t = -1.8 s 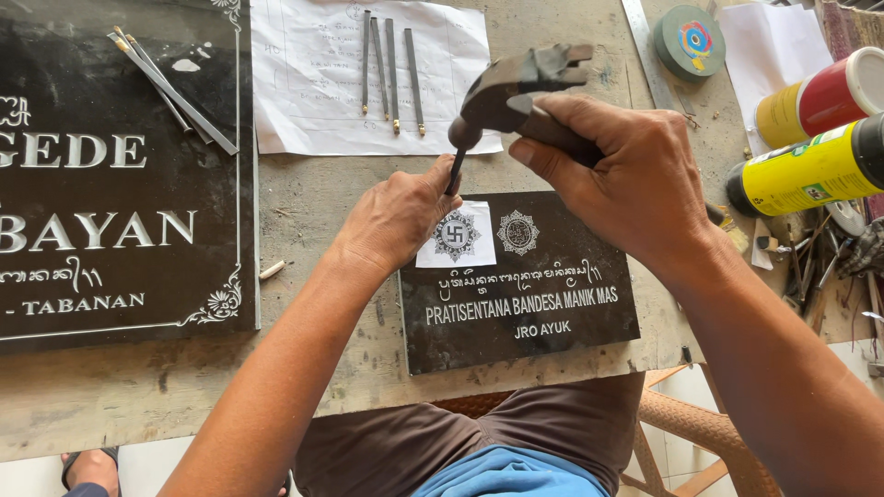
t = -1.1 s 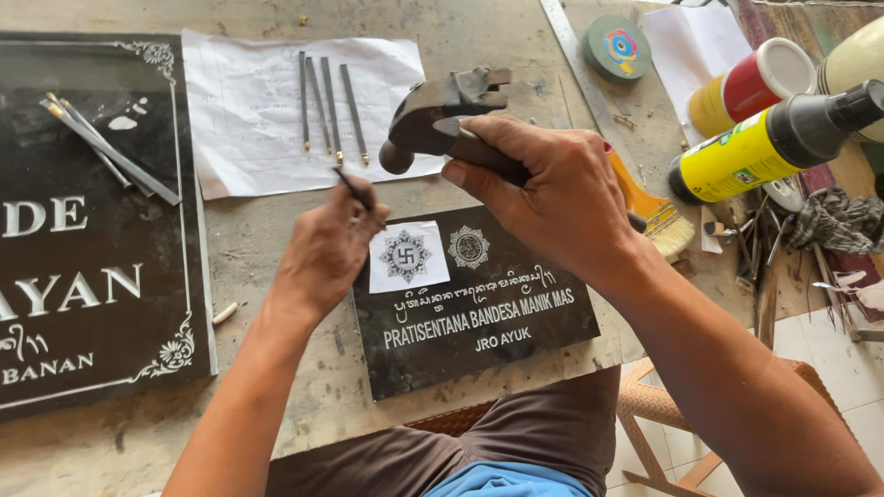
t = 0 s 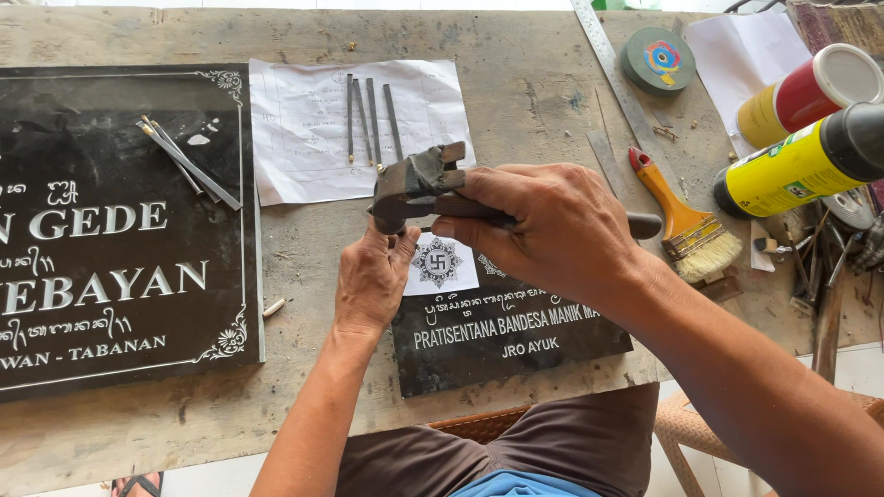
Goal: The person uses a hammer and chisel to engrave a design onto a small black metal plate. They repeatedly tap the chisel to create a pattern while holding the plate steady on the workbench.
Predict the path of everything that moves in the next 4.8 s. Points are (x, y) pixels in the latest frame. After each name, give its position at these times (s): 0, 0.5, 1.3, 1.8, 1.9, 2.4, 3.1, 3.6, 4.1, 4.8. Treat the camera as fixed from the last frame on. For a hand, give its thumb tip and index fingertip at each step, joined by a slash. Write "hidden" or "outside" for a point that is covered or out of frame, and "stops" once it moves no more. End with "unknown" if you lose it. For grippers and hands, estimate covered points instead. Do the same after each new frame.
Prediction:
claw hammer: (449, 202) (416, 197) (444, 160) (489, 148) (504, 149) (515, 169) (495, 162) (481, 145) (484, 150) (475, 151)
thin steel chisel: (392, 239) (401, 235) (408, 215) (378, 192) (356, 182) (400, 206) (425, 214) (420, 207) (429, 206) (426, 211)
left hand: (415, 234)/(402, 219) (416, 237)/(402, 230) (427, 233)/(415, 227) (408, 215)/(400, 205) (393, 201)/(384, 187) (417, 230)/(409, 220) (431, 234)/(421, 222) (431, 230)/(420, 221) (433, 232)/(422, 221) (435, 238)/(423, 221)
right hand: (438, 227)/(467, 208) (406, 218)/(406, 171) (435, 186)/(445, 150) (472, 173)/(478, 131) (492, 176)/(497, 137) (502, 201)/(508, 165) (477, 195)/(487, 153) (465, 176)/(476, 140) (473, 178)/(483, 150) (465, 178)/(475, 149)

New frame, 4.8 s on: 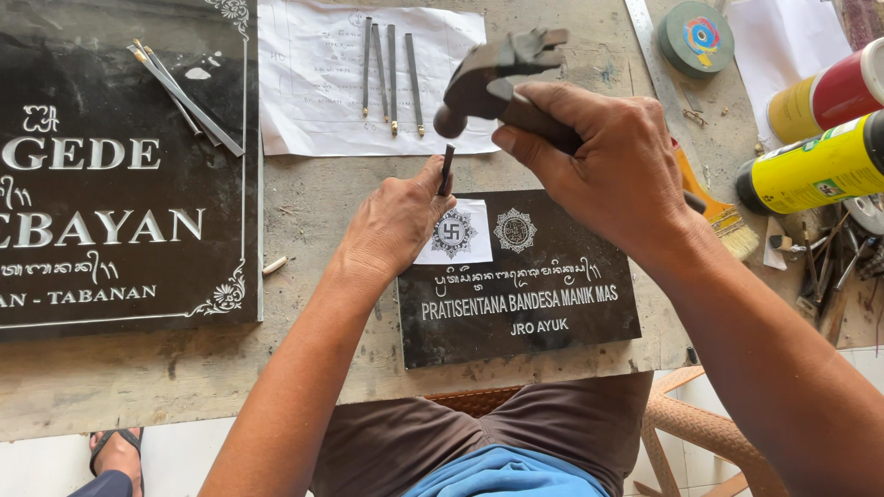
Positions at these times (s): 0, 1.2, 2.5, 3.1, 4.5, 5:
claw hammer: (518, 108) (456, 151) (492, 114) (510, 110) (587, 136) (587, 221)
thin steel chisel: (446, 174) (415, 195) (430, 182) (443, 177) (354, 183) (317, 240)
left hand: (453, 204)/(441, 185) (436, 203)/(421, 182) (447, 204)/(434, 187) (450, 207)/(441, 188) (397, 186)/(384, 182) (339, 226)/(332, 226)
right hand: (504, 136)/(516, 106) (449, 180)/(454, 131) (475, 146)/(492, 106) (492, 142)/(503, 105) (557, 159)/(570, 156) (563, 219)/(561, 218)

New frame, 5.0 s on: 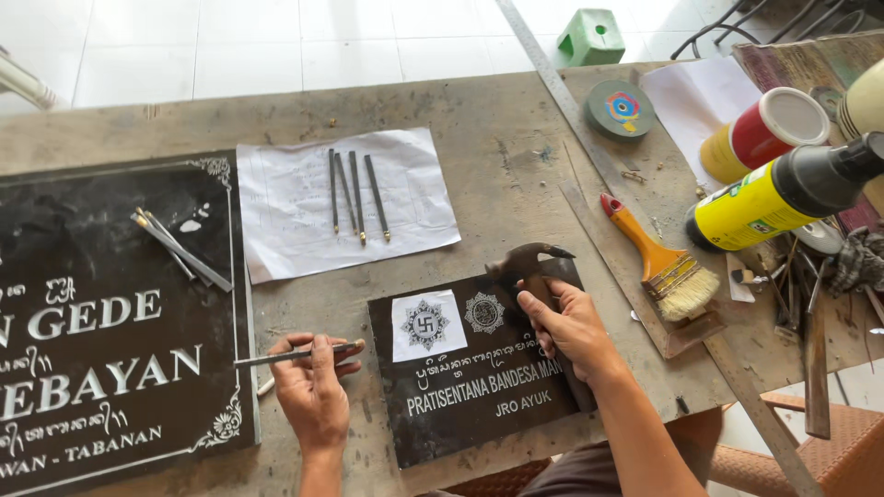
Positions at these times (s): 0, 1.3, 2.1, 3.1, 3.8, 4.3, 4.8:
claw hammer: (544, 293) (534, 300) (476, 279) (423, 247) (493, 231) (463, 272) (408, 289)
thin steel chisel: (300, 355) (400, 289) (391, 294) (396, 287) (425, 279) (382, 303) (383, 310)
left hand: (319, 339)/(312, 339) (417, 301)/(407, 304) (411, 304)/(398, 302) (412, 302)/(405, 288) (427, 308)/(426, 276) (403, 304)/(391, 303) (403, 308)/(391, 303)
right hand: (522, 295)/(522, 292) (518, 301)/(518, 299) (472, 302)/(470, 269) (413, 275)/(414, 242) (475, 257)/(484, 241) (455, 295)/(454, 262) (400, 316)/(408, 275)

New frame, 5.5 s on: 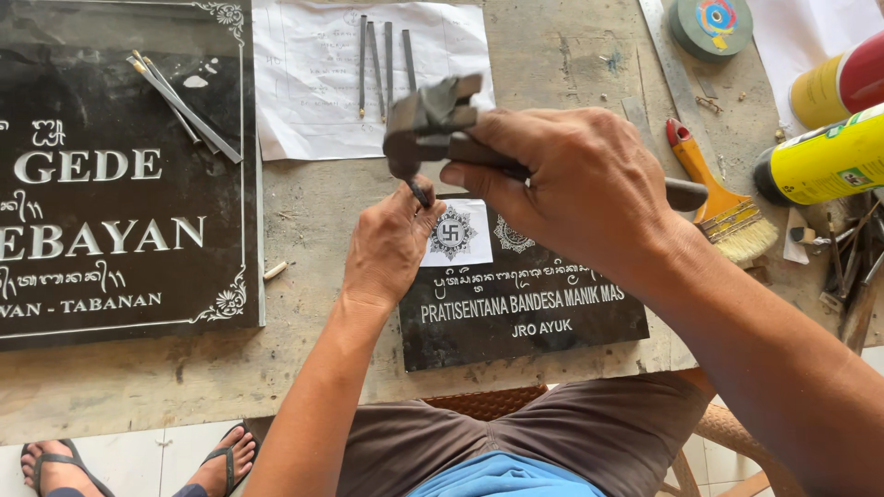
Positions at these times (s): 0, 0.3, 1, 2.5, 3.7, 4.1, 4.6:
claw hammer: (459, 144) (477, 139) (501, 126) (592, 142) (507, 160) (472, 143) (457, 145)
thin steel chisel: (420, 195) (435, 193) (443, 187) (479, 177) (414, 193) stops
left hand: (438, 209)/(425, 197) (447, 208)/(434, 198) (451, 211)/(441, 196) (470, 212)/(471, 179) (436, 199)/(428, 190) (437, 201)/(424, 185) (438, 199)/(426, 175)
right hand: (448, 178)/(464, 144) (471, 158)/(479, 125) (489, 149)/(501, 112) (563, 167)/(579, 138) (499, 186)/(508, 154) (462, 174)/(472, 124) (449, 174)/(456, 124)

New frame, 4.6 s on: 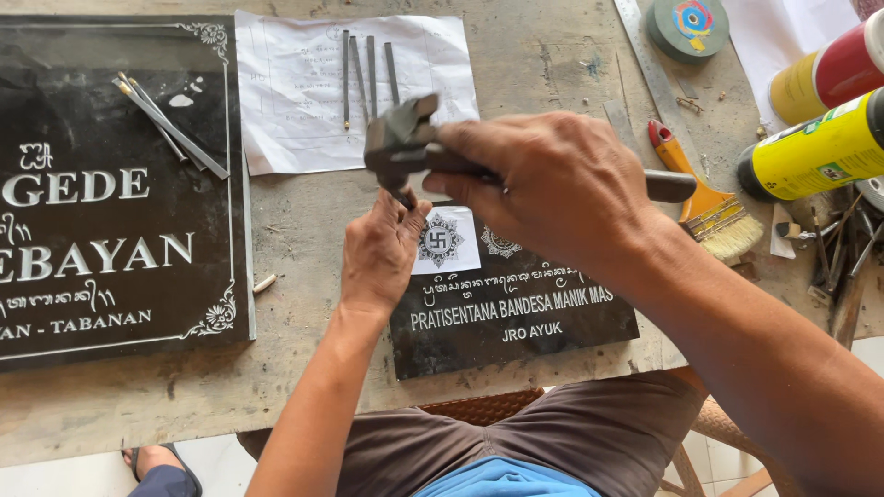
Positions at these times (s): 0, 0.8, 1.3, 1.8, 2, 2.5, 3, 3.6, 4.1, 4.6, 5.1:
claw hammer: (435, 155) (572, 170) (603, 166) (562, 117) (526, 117) (486, 143) (601, 232) (587, 235) (598, 220) (603, 164) (587, 149)
thin steel chisel: (407, 200) (468, 186) (487, 182) (461, 178) (448, 182) (438, 190) (40, 320) (227, 267) (430, 187) (466, 178) (469, 177)
left hand: (425, 207)/(412, 183) (455, 214)/(458, 191) (463, 212)/(458, 198) (457, 215)/(463, 172) (449, 216)/(447, 184) (446, 214)/(437, 187) (60, 311)/(13, 271) (198, 271)/(197, 241) (437, 209)/(430, 202) (452, 215)/(457, 190) (451, 214)/(451, 197)
right hand: (429, 183)/(434, 134) (546, 190)/(554, 174) (583, 181)/(595, 169) (531, 149)/(541, 127) (500, 150)/(511, 113) (472, 163)/(486, 131) (579, 236)/(577, 227) (566, 238)/(559, 229) (584, 236)/(583, 224) (588, 187)/(588, 167) (571, 167)/(571, 155)

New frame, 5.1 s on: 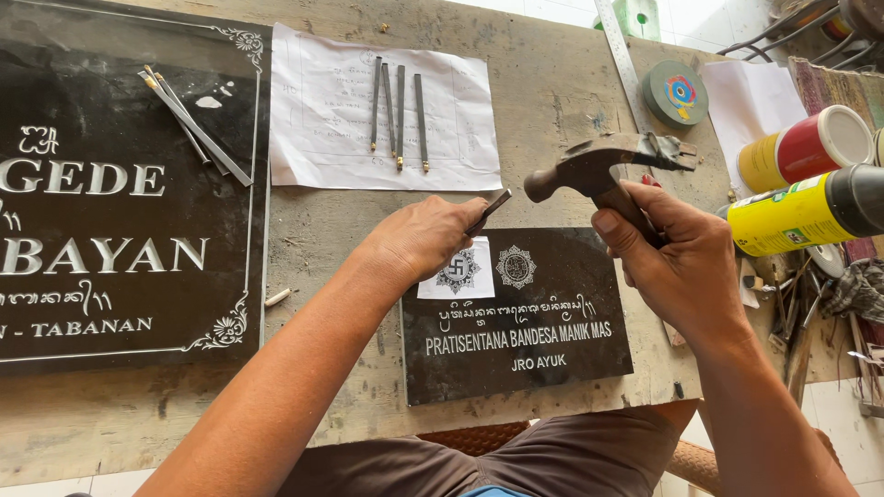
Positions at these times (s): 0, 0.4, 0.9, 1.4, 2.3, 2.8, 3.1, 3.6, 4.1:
claw hammer: (616, 200) (601, 175) (565, 165) (549, 168) (493, 189) (520, 171) (540, 156) (603, 238) (585, 264)
thin steel chisel: (488, 211) (485, 209) (468, 210) (443, 208) (433, 225) (447, 216) (453, 208) (294, 165) (344, 197)
left hand: (466, 244)/(468, 228) (465, 244)/(482, 212) (460, 244)/(471, 213) (455, 234)/(450, 221) (448, 236)/(443, 206) (455, 237)/(449, 224) (457, 237)/(451, 223) (342, 166)/(330, 160) (380, 194)/(370, 184)
right hand: (600, 215)/(599, 204) (590, 199)/(587, 186) (551, 198)/(557, 161) (537, 201)/(546, 159) (498, 216)/(501, 182) (519, 197)/(521, 153) (531, 188)/(536, 155) (593, 232)/(590, 242) (569, 261)/(563, 252)

